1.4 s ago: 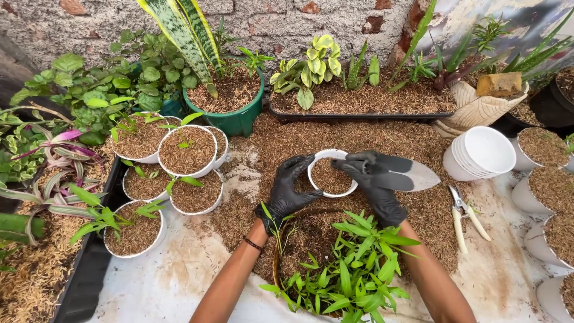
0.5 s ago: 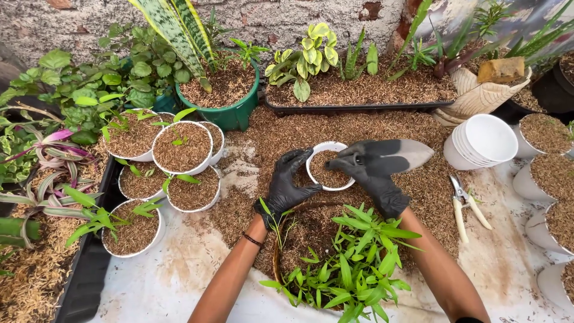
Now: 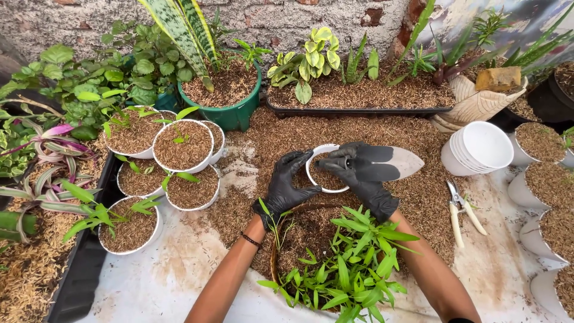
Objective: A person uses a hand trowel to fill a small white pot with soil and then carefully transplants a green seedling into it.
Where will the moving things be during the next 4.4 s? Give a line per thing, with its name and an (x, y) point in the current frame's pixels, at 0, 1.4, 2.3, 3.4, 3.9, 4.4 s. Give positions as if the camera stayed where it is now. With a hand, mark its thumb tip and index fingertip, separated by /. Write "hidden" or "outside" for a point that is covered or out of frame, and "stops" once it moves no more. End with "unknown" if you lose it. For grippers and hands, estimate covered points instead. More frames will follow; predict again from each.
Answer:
dark metal hand trowel: (377, 164) (370, 163) (391, 162) (396, 157) (387, 159) (370, 165)
right hand: (336, 163)/(328, 166) (346, 164)/(329, 156) (342, 162)/(346, 159) (340, 156)/(342, 158) (338, 162)/(338, 158) (340, 158)/(333, 159)

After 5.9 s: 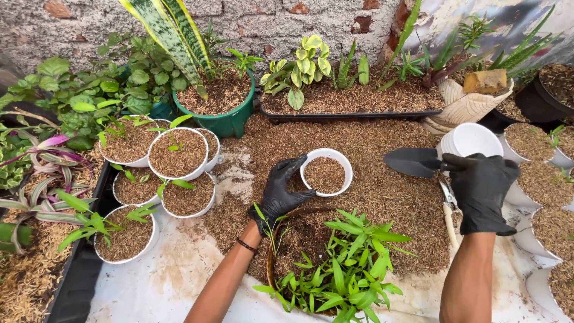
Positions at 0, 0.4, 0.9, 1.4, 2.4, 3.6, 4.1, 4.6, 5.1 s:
dark metal hand trowel: (432, 164) (396, 162) (374, 159) (386, 160) (388, 157) (386, 154) (396, 157) (388, 156) (370, 163)
right hand: (449, 165)/(446, 154) (396, 172)/(398, 157) (386, 167)/(387, 150) (400, 169)/(399, 155) (389, 167)/(395, 154) (336, 173)/(343, 165) (344, 163)/(352, 156) (334, 161)/(341, 156) (323, 178)/(325, 167)

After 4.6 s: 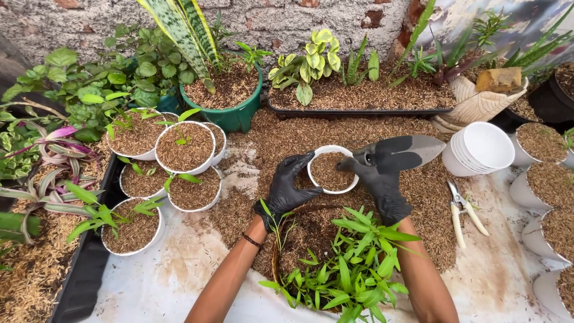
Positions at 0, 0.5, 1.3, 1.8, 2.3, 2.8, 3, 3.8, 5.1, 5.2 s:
dark metal hand trowel: (397, 154) (379, 162) (399, 156) (380, 153) (387, 152) (394, 160) (386, 163) (394, 158) (388, 168) (386, 171)
right hand: (343, 158)/(349, 154) (331, 175)/(332, 165) (348, 161)/(353, 155) (332, 160)/(335, 157) (331, 158)/(335, 150) (341, 170)/(336, 160) (337, 175)/(337, 162) (343, 157)/(350, 149) (368, 166)/(355, 161) (348, 183)/(346, 172)

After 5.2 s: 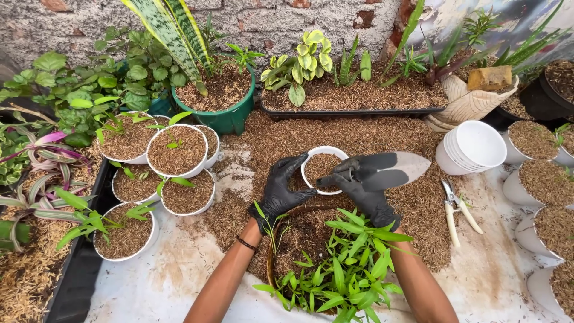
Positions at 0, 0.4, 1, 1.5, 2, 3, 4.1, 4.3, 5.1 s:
dark metal hand trowel: (380, 171) (396, 171) (379, 165) (424, 166) (389, 164) (396, 152) (376, 154) (373, 146) (390, 157)
right hand: (343, 183)/(341, 172) (344, 165)/(347, 158) (325, 167)/(322, 167) (375, 151)/(373, 149) (391, 176)/(393, 162) (404, 153)/(399, 145) (380, 161)/(380, 146) (383, 155)/(385, 139) (335, 194)/(325, 180)

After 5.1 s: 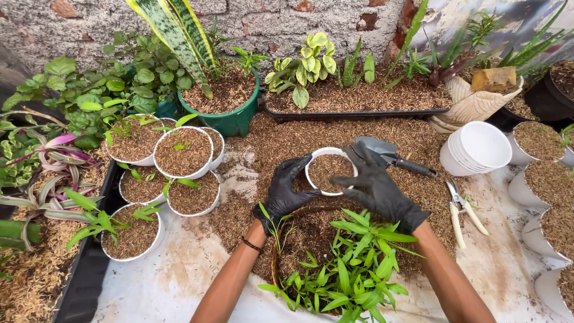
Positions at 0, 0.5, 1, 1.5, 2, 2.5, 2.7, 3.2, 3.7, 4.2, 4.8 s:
left hand: (325, 192)/(312, 153) (325, 193)/(312, 152) (330, 190)/(325, 149) (330, 188)/(331, 152) (330, 189)/(330, 170) (333, 189)/(335, 166) (336, 189)/(333, 150) stops
right hand: (338, 195)/(328, 181) (331, 181)/(326, 164) (325, 195)/(320, 170) (326, 191)/(327, 173) (322, 192)/(319, 171) stops

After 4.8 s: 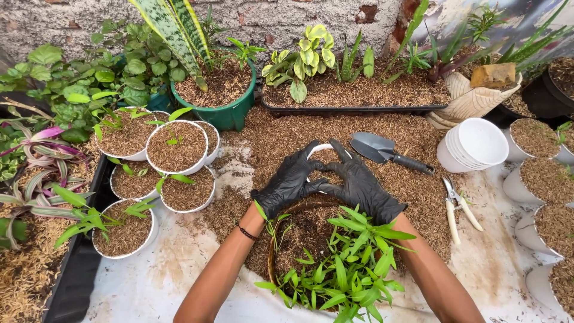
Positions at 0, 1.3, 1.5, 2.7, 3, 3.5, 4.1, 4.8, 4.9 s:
left hand: (337, 185)/(333, 147) (339, 185)/(336, 155) (339, 185)/(335, 157) (337, 186)/(332, 155) (336, 187)/(331, 160) (332, 178)/(325, 145) (295, 162)/(300, 142) (284, 181)/(292, 196) (280, 181)/(287, 194)
right hand: (317, 188)/(318, 170) (317, 189)/(318, 172) (316, 190)/(319, 173) (317, 189)/(326, 171) (317, 189)/(322, 167) (318, 189)/(324, 174) (360, 152)/(355, 150) (299, 260)/(274, 258) (297, 264)/(271, 257)

